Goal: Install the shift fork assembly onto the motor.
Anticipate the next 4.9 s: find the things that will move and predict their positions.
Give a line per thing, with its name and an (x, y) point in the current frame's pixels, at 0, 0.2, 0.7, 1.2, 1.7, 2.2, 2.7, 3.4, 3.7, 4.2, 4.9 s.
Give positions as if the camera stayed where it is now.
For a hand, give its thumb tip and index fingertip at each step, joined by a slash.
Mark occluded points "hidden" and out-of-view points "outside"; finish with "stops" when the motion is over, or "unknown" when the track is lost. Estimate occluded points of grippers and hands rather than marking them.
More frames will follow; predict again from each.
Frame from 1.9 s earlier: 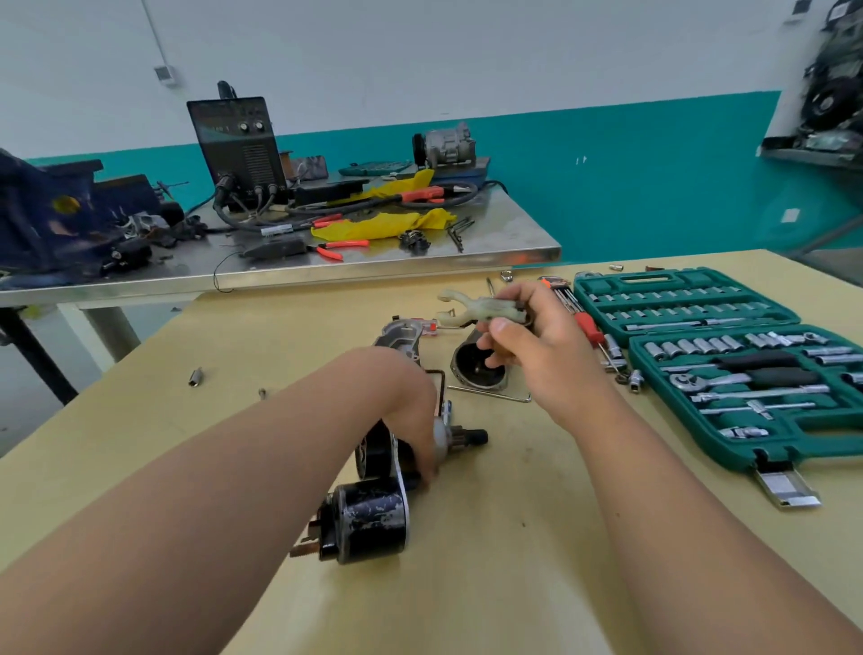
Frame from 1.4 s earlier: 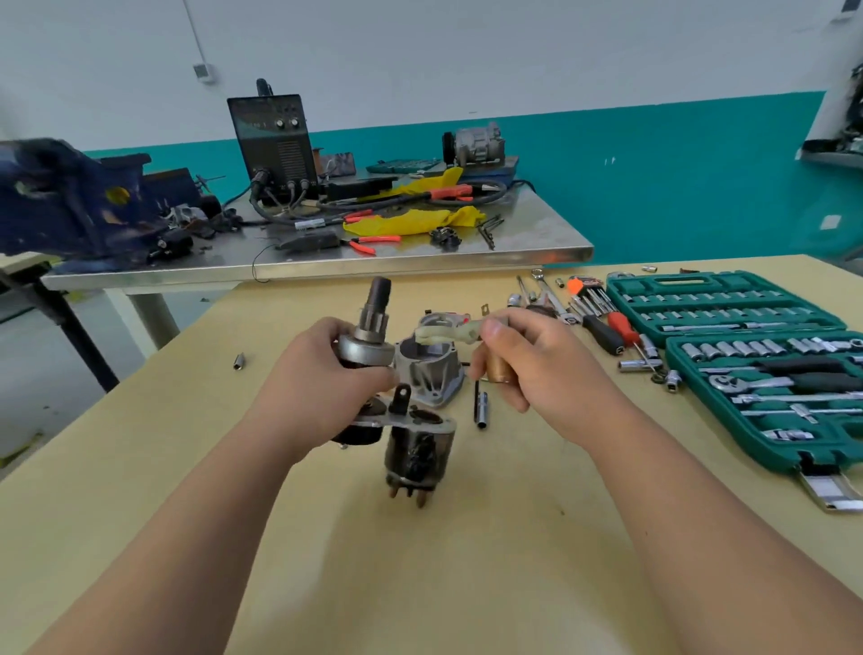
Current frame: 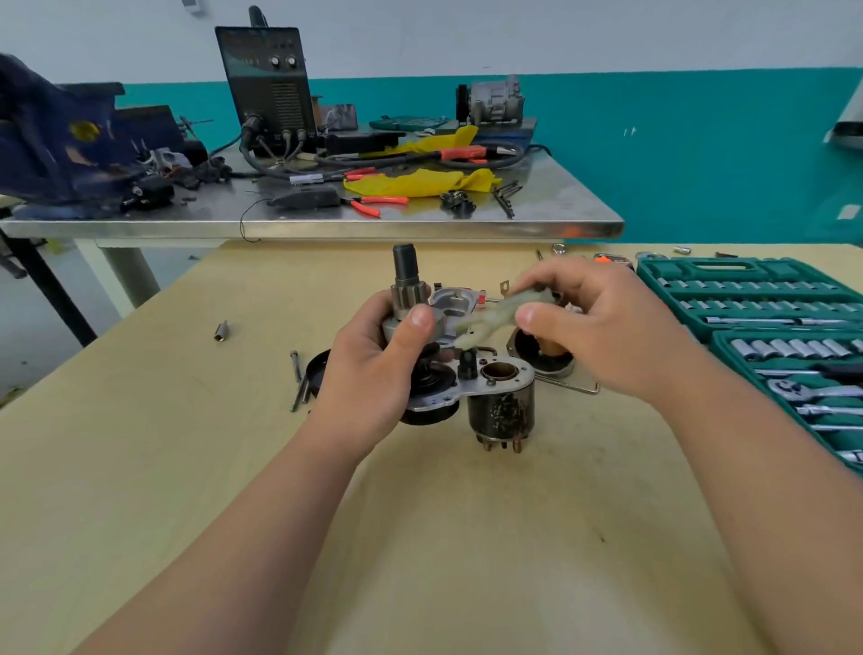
pale plastic shift fork with copper plunger: (496, 317) (474, 328) (468, 330) (468, 340) (473, 348) (472, 362) (472, 360) (593, 289) (583, 293) (563, 300) (547, 314)
pinion drive and solenoid assembly: (456, 378) (460, 384) (457, 390) (455, 402) (453, 405) (453, 404) (459, 403) (564, 316) (560, 319) (543, 330) (528, 343)
black round end cap: (318, 371) (318, 371) (318, 371) (318, 371) (318, 371) (318, 371) (318, 371) (345, 374) (343, 381) (374, 392) (270, 284)
left hand: (424, 301)/(443, 295) (438, 304)/(451, 296) (466, 349)/(442, 302) (447, 351)/(432, 312) (446, 357)/(444, 310) (443, 358)/(443, 308) (451, 351)/(451, 303) (346, 357)/(349, 333) (431, 404)/(435, 375) (349, 374)/(333, 346) (310, 303)/(261, 256)
right hand: (512, 303)/(500, 291) (475, 330)/(468, 320) (472, 325)/(456, 312) (481, 365)/(462, 353) (466, 398)/(461, 309) (480, 374)/(463, 341) (491, 351)/(464, 351) (605, 294)/(590, 297) (601, 299)/(586, 305) (585, 304)/(572, 311) (572, 314)/(551, 315)

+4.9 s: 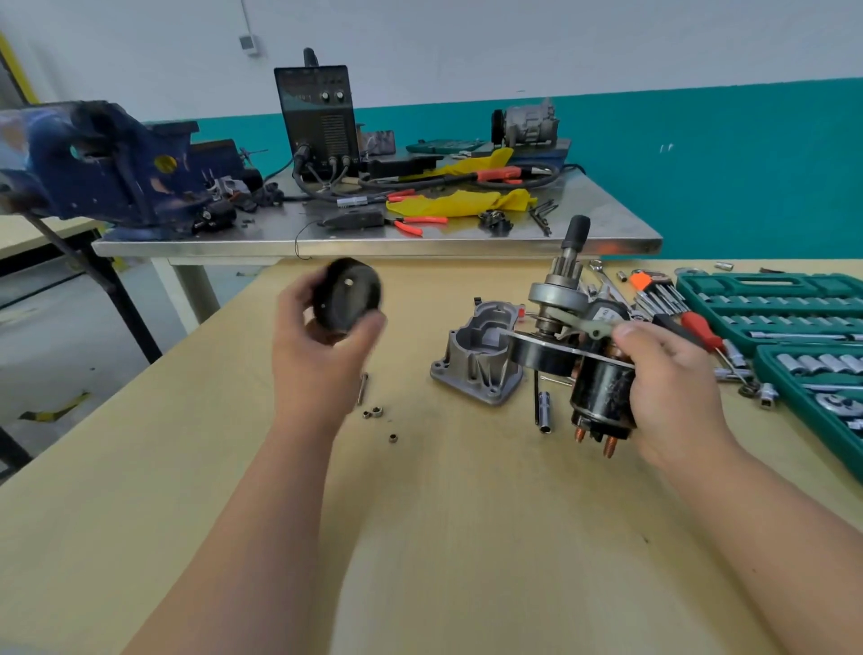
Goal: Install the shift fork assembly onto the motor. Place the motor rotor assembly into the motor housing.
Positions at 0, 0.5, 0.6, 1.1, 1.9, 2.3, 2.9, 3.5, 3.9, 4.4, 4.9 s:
pale plastic shift fork with copper plunger: (589, 325) (590, 329) (590, 330) (585, 332) (630, 304) (667, 312) (565, 342) (574, 350) (598, 339) (601, 341) (653, 318)
pinion drive and solenoid assembly: (573, 350) (572, 354) (572, 354) (569, 357) (608, 328) (642, 333) (548, 372) (564, 376) (579, 363) (581, 364) (625, 336)
black round end cap: (347, 296) (403, 377) (382, 356) stops
cast aluminium front end cover: (479, 355) (479, 355) (479, 355) (479, 355) (479, 355) (463, 361) (448, 352) (448, 352) (451, 359) (494, 389) (500, 387)
left hand: (372, 313)/(333, 272) (418, 383)/(403, 354) (373, 347)/(372, 339) (330, 381)/(349, 371) (337, 331)/(334, 316) (453, 374)/(443, 368) (506, 409)/(513, 401) (532, 395)/(517, 412) (473, 400)/(443, 365) (502, 413)/(478, 361) (498, 407)/(495, 354)
right hand: (614, 325)/(593, 326) (615, 323)/(593, 325) (614, 325)/(591, 326) (607, 329)/(591, 328) (662, 305)/(637, 297) (698, 311)/(680, 320) (583, 340)/(575, 349) (595, 346)/(586, 344) (625, 337)/(608, 337) (626, 338)/(609, 341) (666, 323)/(657, 322)

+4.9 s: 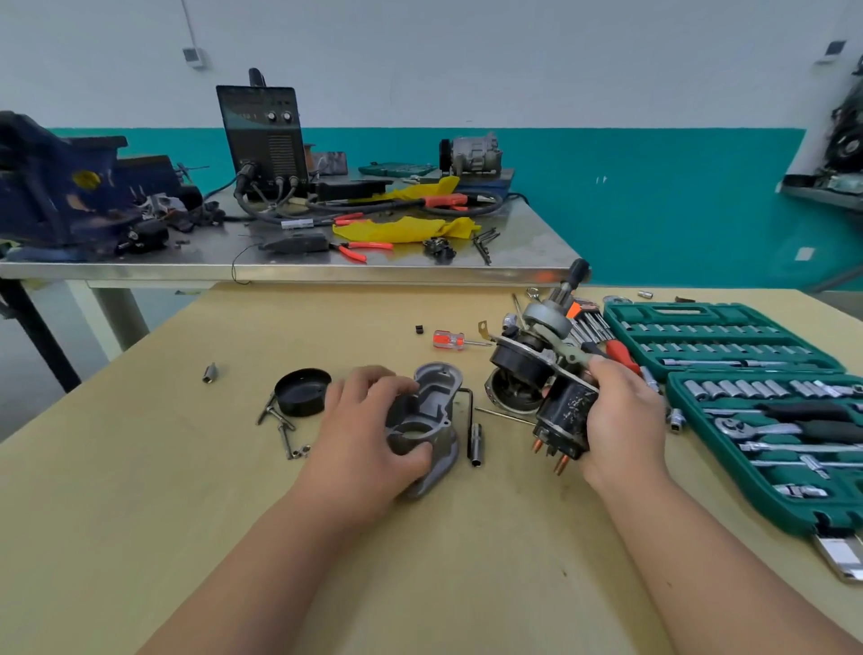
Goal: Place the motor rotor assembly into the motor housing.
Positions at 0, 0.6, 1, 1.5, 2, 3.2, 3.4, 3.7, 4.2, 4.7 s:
pale plastic shift fork with copper plunger: (572, 352) (611, 342) (605, 335) (523, 365) (544, 354) (658, 326) (650, 322) (603, 336) (594, 339) (587, 339)
pinion drive and solenoid assembly: (547, 370) (584, 355) (582, 353) (504, 392) (522, 373) (629, 339) (620, 335) (574, 345) (569, 352) (559, 358)
cast aluminium front end cover: (426, 425) (398, 404) stops
black cylindrical motor housing: (516, 388) (516, 388) (516, 388) (516, 388) (516, 388) (535, 361) (511, 371) (486, 439) (473, 435) (471, 439)
left hand: (428, 443)/(426, 389) (534, 352)/(502, 356) (572, 388)/(567, 374) (523, 409)/(475, 355) (418, 343)/(467, 355) (544, 403)/(551, 342) (549, 421)/(533, 335) (533, 465)/(521, 389) (524, 463)/(481, 378) (527, 468)/(492, 390)
right hand: (583, 357)/(575, 357) (621, 351)/(603, 346) (626, 344)/(608, 341) (547, 366)/(524, 359) (551, 359)/(536, 366) (660, 333)/(647, 339) (656, 324)/(624, 327) (607, 336)/(580, 343) (599, 342)/(572, 348) (589, 343)/(565, 349)

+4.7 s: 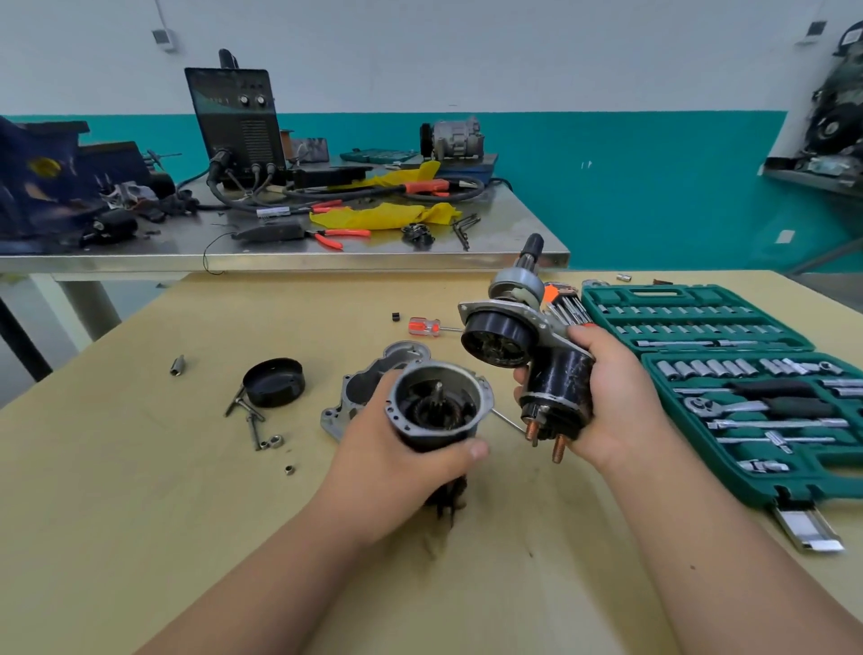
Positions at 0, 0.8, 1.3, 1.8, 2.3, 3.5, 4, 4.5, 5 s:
pale plastic shift fork with copper plunger: (554, 321) (490, 342) (487, 353) (499, 355) (499, 363) (478, 362) (470, 360) (479, 359) (488, 340)
pinion drive and solenoid assembly: (527, 342) (462, 380) (462, 390) (473, 394) (471, 400) (455, 397) (448, 394) (456, 393) (479, 359)
black cylindrical motor housing: (437, 425) (437, 443) (433, 450) (430, 450) (436, 459) (421, 454) (419, 449) (418, 451) (414, 455)
left hand: (487, 453)/(454, 375) (481, 451)/(434, 363) (486, 449)/(432, 370) (488, 451)/(436, 368) (455, 413)/(439, 367) (414, 374)/(439, 362) (409, 376)/(433, 367) (450, 415)/(435, 366) (473, 446)/(465, 410)
right hand: (556, 326)/(533, 332) (526, 341)/(501, 325) (515, 350)/(485, 337) (524, 351)/(490, 337) (528, 365)/(497, 346) (495, 371)/(475, 335) (490, 366)/(473, 333) (497, 364)/(479, 338) (503, 344)/(485, 332)

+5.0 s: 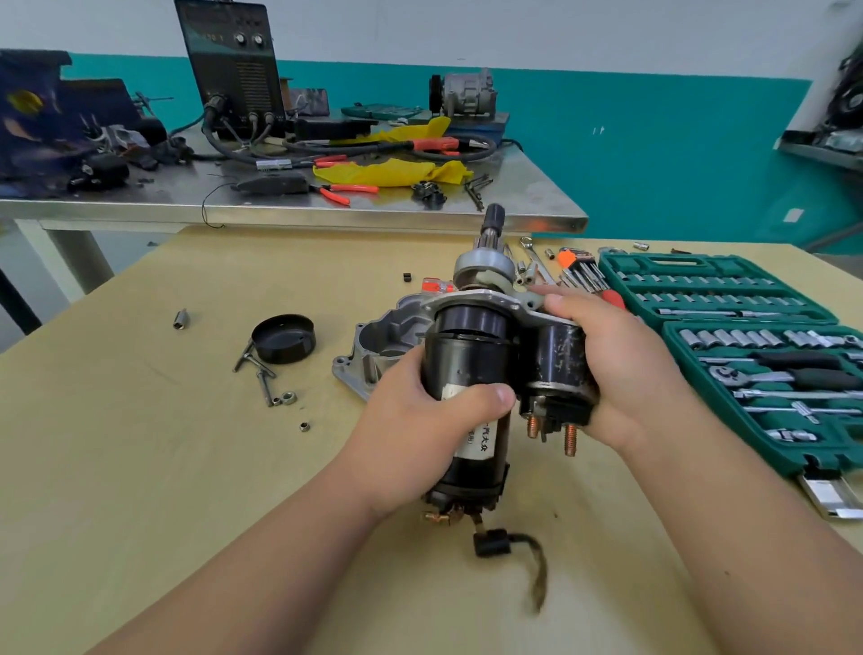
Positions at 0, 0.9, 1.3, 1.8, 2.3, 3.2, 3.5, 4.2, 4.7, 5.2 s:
pale plastic shift fork with copper plunger: (522, 296) (529, 312) (518, 319) (519, 323) (527, 331) (495, 339) (484, 340) (473, 372) (476, 366) (466, 321)
pinion drive and solenoid assembly: (511, 316) (516, 332) (509, 349) (501, 357) (504, 368) (468, 378) (457, 383) (442, 413) (444, 406) (441, 359)
black cylindrical motor housing: (469, 405) (470, 411) (468, 416) (460, 408) (467, 428) (440, 438) (432, 448) (411, 457) (412, 447) (414, 416)
left hand: (512, 402)/(500, 367) (517, 415)/(489, 387) (513, 420)/(487, 389) (514, 422)/(475, 362) (505, 434)/(488, 362) (419, 341)/(472, 331) (407, 337)/(459, 318) (374, 359)/(425, 350) (383, 355)/(443, 340) (382, 325)/(436, 331)
right hand: (536, 301)/(519, 287) (537, 310)/(518, 306) (543, 316)/(523, 306) (545, 326)/(521, 309) (549, 338)/(528, 319) (518, 336)/(492, 309) (514, 336)/(480, 324) (497, 371)/(474, 354) (507, 361)/(483, 351) (491, 329)/(463, 306)

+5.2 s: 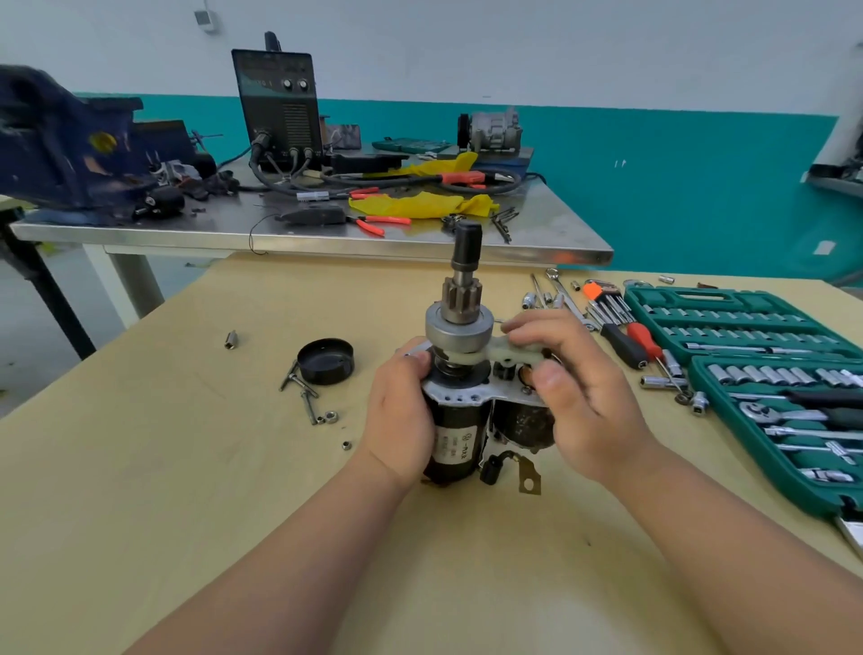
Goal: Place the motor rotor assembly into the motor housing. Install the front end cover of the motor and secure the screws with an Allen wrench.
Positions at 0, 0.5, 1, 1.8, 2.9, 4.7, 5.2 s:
pale plastic shift fork with copper plunger: (506, 352) (429, 367) (389, 346) (414, 360) hidden hidden hidden
pinion drive and solenoid assembly: (481, 386) (405, 401) (367, 382) (393, 394) (417, 421) (283, 437) hidden
cast aluminium front end cover: (434, 361) (434, 361) (437, 340) (441, 312) (264, 338) (175, 363) hidden
black cylindrical motor housing: (454, 439) (368, 454) (349, 446) (359, 453) (349, 450) (206, 475) hidden
left hand: (426, 353)/(476, 360) (339, 366)/(393, 361) (303, 356)/(359, 351) (318, 367)/(375, 360) (261, 339)/(348, 329) (125, 368)/(181, 370) unknown
right hand: (530, 360)/(503, 338) (455, 304)/(462, 291) (452, 346)/(447, 345) (483, 304)/(442, 312) (362, 361)/(356, 269) (368, 391)/(355, 382) unknown

